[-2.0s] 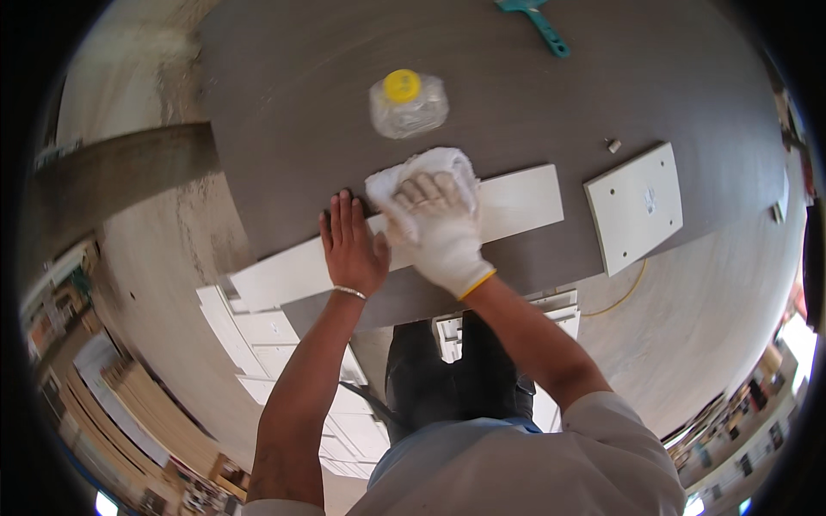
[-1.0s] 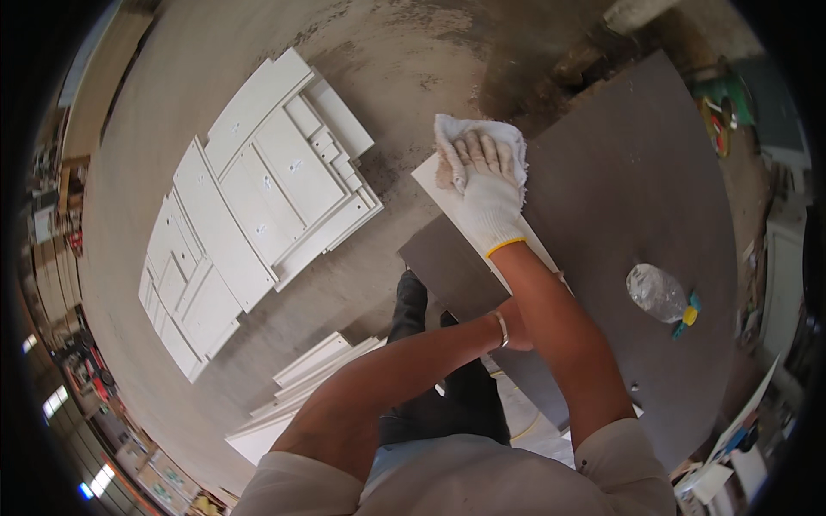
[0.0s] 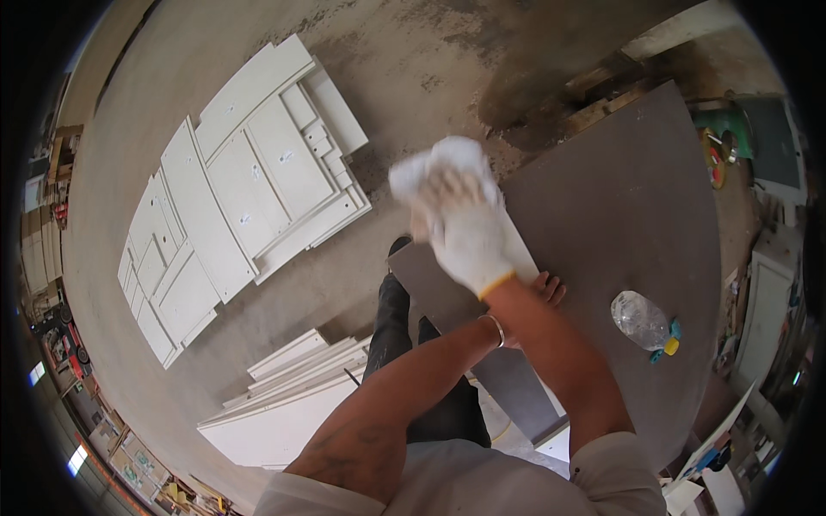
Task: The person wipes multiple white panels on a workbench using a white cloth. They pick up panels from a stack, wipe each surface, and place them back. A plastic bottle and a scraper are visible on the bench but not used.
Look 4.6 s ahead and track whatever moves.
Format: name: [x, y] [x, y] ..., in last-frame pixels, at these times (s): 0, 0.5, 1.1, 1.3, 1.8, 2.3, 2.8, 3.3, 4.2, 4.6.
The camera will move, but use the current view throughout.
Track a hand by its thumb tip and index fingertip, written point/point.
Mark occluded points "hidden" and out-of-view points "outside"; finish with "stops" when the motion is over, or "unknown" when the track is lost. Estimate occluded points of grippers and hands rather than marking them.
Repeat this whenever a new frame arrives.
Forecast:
long narrow white panel: [527, 286] [525, 288] [519, 289] [514, 294] [525, 297] [530, 306] stops
white cloth: [445, 175] [466, 189] [483, 180] [446, 166] [517, 240] [460, 217] [437, 197] [558, 394] [469, 258] [436, 231]
left hand: [537, 331]/[557, 301] [536, 329]/[550, 305] [541, 328]/[553, 305] [541, 334]/[558, 311] [457, 171]/[468, 154] [449, 158]/[439, 155] [444, 143]/[437, 144] [443, 144]/[436, 146] [452, 164]/[443, 162] [446, 170]/[446, 174]
right hand: [437, 223]/[433, 191] [438, 203]/[433, 177] [448, 208]/[445, 177] [435, 194]/[438, 164] [481, 225]/[508, 211] [426, 224]/[452, 208] [394, 209]/[422, 184] [537, 373]/[564, 372] [426, 254]/[447, 235] [395, 240]/[405, 210]

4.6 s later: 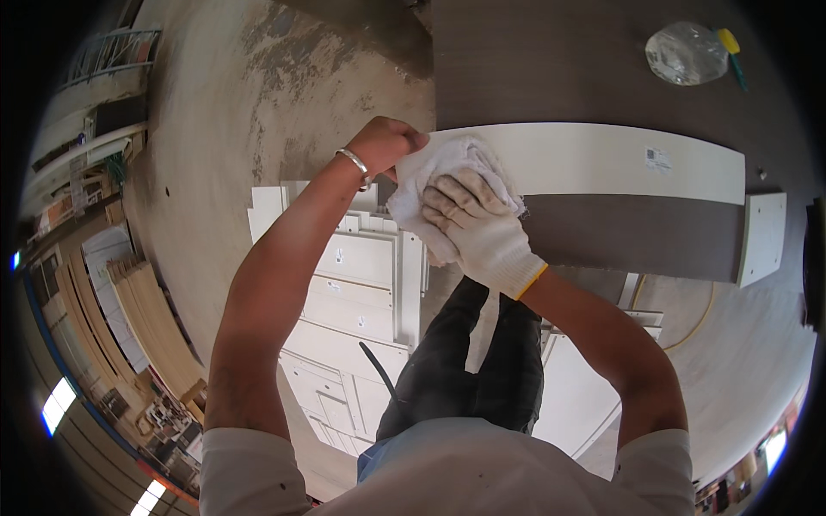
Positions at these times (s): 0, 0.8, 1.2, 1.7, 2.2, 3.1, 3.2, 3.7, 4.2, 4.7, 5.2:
long narrow white panel: [594, 160] [585, 161] [575, 160] [568, 162] [579, 162] [621, 161] [623, 159] [641, 166] [642, 168] [636, 179] [645, 224]
white cloth: [452, 191] [479, 208] [554, 177] [441, 189] [456, 120] [398, 164] [439, 202] [442, 211] [707, 262] [740, 263] [703, 340]
left hand: [412, 143]/[420, 145] [430, 132]/[428, 137] [356, 171]/[394, 169] [382, 195]/[416, 177] [383, 194]/[422, 178] [572, 182]/[579, 116] [569, 186]/[574, 116] [552, 179]/[568, 108] [535, 188]/[558, 113] [537, 218]/[570, 139] [541, 236]/[580, 185]
right hand: [430, 233]/[412, 205] [495, 261]/[473, 228] [539, 215]/[529, 184] [447, 233]/[427, 208] [493, 162]/[476, 116] [383, 232]/[380, 214] [399, 244]/[394, 223] [418, 233]/[409, 200] [681, 261]/[696, 237] [730, 290]/[740, 275] [709, 376]/[708, 352]

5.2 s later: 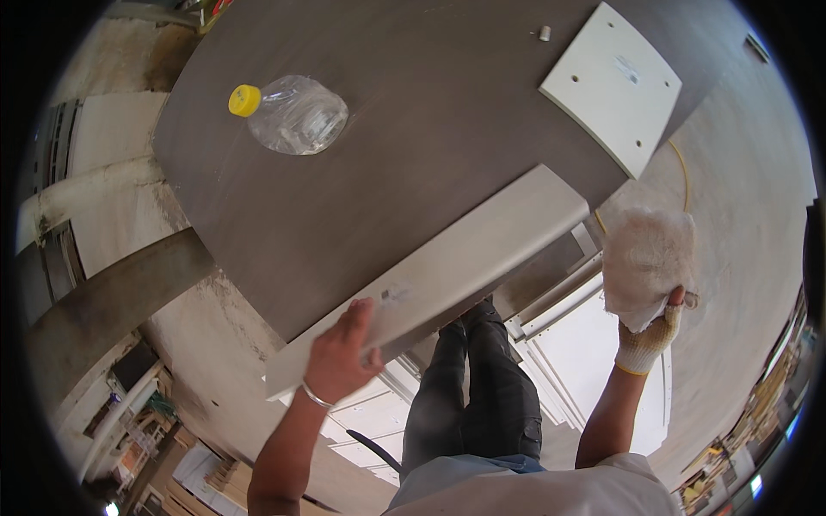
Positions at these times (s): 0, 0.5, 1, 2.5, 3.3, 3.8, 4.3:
long narrow white panel: [394, 307] [381, 267] [394, 261] [393, 255] [376, 269] [373, 282] [391, 256]
white cloth: [648, 261] [566, 251] [526, 157] [508, 214] [394, 241] [361, 241] [314, 282]
left hand: [371, 347]/[362, 296] [347, 264]/[337, 241] [352, 270]/[330, 235] [348, 268]/[337, 233] [356, 266]/[324, 232] [342, 312]/[294, 297] [448, 300]/[436, 285]
right hand: [680, 294]/[667, 262] [534, 299]/[547, 249] [474, 186]/[486, 148] [470, 248]/[478, 210] [402, 270]/[385, 234] [369, 284]/[344, 261] [336, 312]/[313, 306]

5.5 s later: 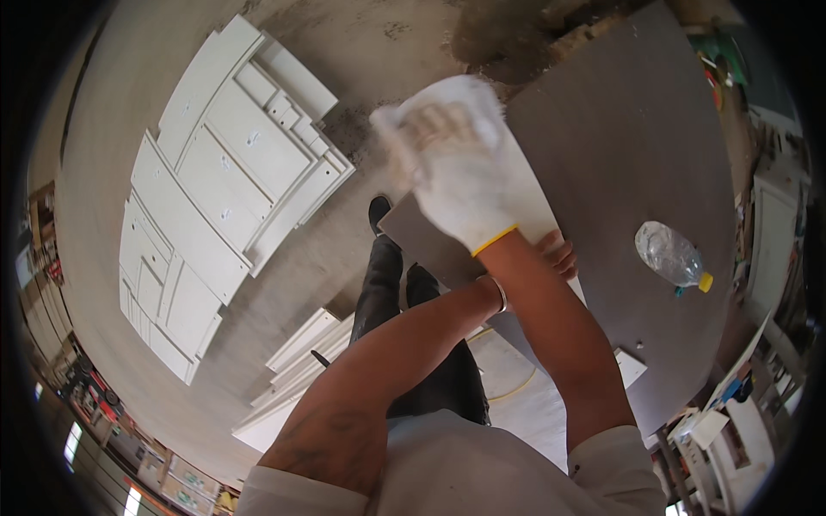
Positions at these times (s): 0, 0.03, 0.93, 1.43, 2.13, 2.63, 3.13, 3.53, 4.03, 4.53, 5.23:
long narrow white panel: [539, 243] [538, 245] [522, 250] [519, 248] [519, 249] [513, 245] [508, 242] [524, 253] [504, 244] [222, 253] [163, 226]
white cloth: [441, 123] [430, 130] [449, 100] [569, 292] [483, 211] [469, 207] [548, 323] [570, 366] [589, 377] [533, 196] [255, 255]
left hand: [545, 285]/[573, 261] [545, 285]/[573, 261] [543, 291]/[567, 267] [472, 123]/[467, 97] [465, 105]/[447, 98] [452, 98]/[447, 101] [448, 91]/[431, 88] [470, 134]/[513, 107] [494, 291]/[551, 257] [211, 286]/[230, 235] [159, 228]/[161, 227]
right hand: [431, 172]/[417, 134] [431, 174]/[415, 138] [435, 130]/[417, 95] [543, 286]/[565, 273] [449, 224]/[478, 199] [428, 213]/[452, 182] [518, 315]/[537, 302] [560, 354]/[577, 349] [584, 374]/[600, 362] [552, 234]/[562, 214] [250, 261]/[258, 241]

